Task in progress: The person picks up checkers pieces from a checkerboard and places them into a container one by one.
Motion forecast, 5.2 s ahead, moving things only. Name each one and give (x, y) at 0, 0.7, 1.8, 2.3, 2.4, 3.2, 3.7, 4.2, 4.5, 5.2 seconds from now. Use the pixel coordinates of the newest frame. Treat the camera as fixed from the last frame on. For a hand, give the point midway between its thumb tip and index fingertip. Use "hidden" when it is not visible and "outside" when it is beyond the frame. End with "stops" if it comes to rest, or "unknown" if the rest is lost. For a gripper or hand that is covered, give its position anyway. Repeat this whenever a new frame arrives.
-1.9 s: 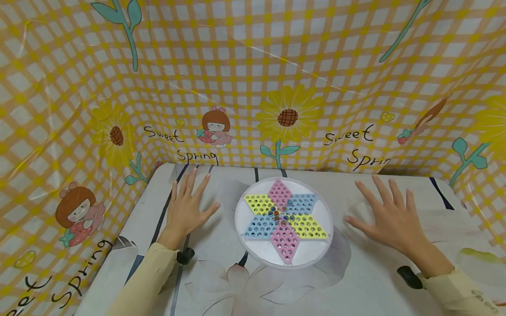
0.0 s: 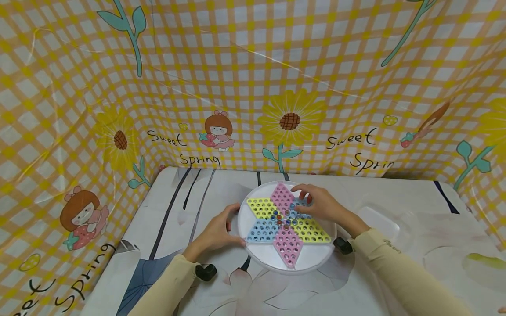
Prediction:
light blue marble: (292, 214) (292, 214) (292, 209) (296, 199) (296, 198) (310, 198) (339, 201) (361, 205) (368, 207) (366, 212)
right hand: (306, 200) (306, 207) (306, 208) (309, 200) (309, 199) (323, 199) (351, 203) (373, 206) (379, 208) (377, 213)

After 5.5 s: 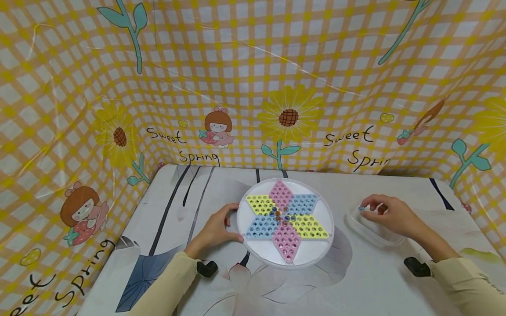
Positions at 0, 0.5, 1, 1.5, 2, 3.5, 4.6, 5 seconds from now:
right hand: (372, 210) (371, 210) (369, 207) (370, 203) (360, 198) (322, 196) (304, 213) (305, 217)

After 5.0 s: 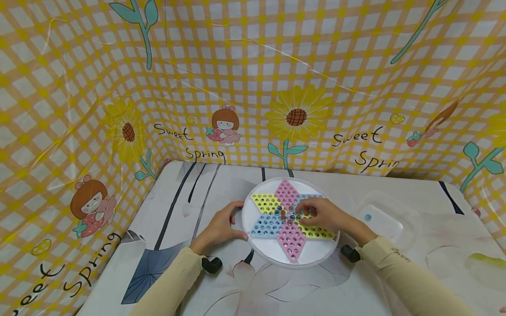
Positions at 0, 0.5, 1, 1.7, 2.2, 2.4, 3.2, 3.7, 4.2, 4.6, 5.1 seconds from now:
dark blue glass marble: (297, 217) (298, 217) (299, 216) (299, 211) (300, 201) (300, 200) (310, 199) (339, 201) (366, 204) (372, 207) (369, 209)
right hand: (311, 217) (311, 217) (311, 218) (313, 212) (313, 203) (313, 202) (323, 201) (350, 202) (376, 206) (383, 208) (380, 211)

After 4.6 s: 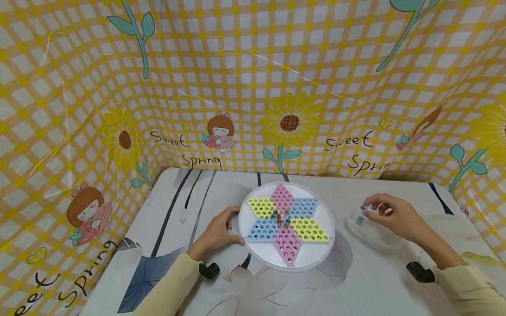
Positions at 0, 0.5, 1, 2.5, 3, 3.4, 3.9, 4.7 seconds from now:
dark blue glass marble: (363, 207) (360, 209) (357, 212) (366, 228) (366, 228) (366, 228) hidden hidden
right hand: (375, 209) (373, 212) (370, 214) (367, 207) (360, 201) (354, 200) (337, 195) (313, 194)

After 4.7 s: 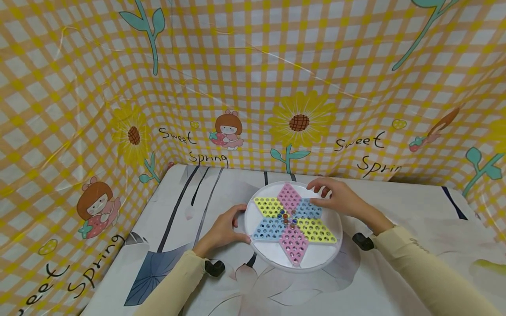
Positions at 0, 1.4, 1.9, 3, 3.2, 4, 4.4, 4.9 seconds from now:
clear marble with red swirl: (293, 212) (293, 212) (294, 211) (295, 210) (295, 207) (298, 203) (309, 196) (342, 198)
right hand: (321, 195) (306, 212) (306, 212) (307, 209) (308, 206) (310, 203) (319, 196) (349, 199)

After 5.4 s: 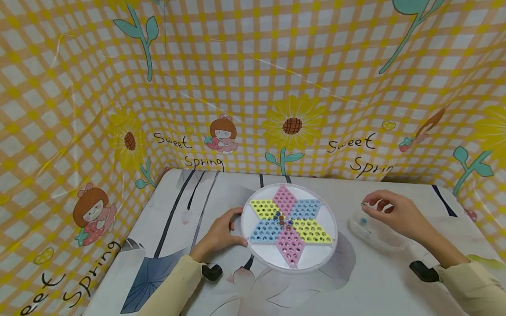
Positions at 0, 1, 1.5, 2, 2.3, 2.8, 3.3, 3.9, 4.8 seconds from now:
clear marble with red swirl: (364, 204) (371, 209) (371, 209) (379, 235) (379, 235) (379, 235) hidden hidden hidden
right hand: (374, 206) (383, 210) (381, 210) (380, 205) (379, 205) (374, 201) (365, 196) (354, 196) (323, 198)

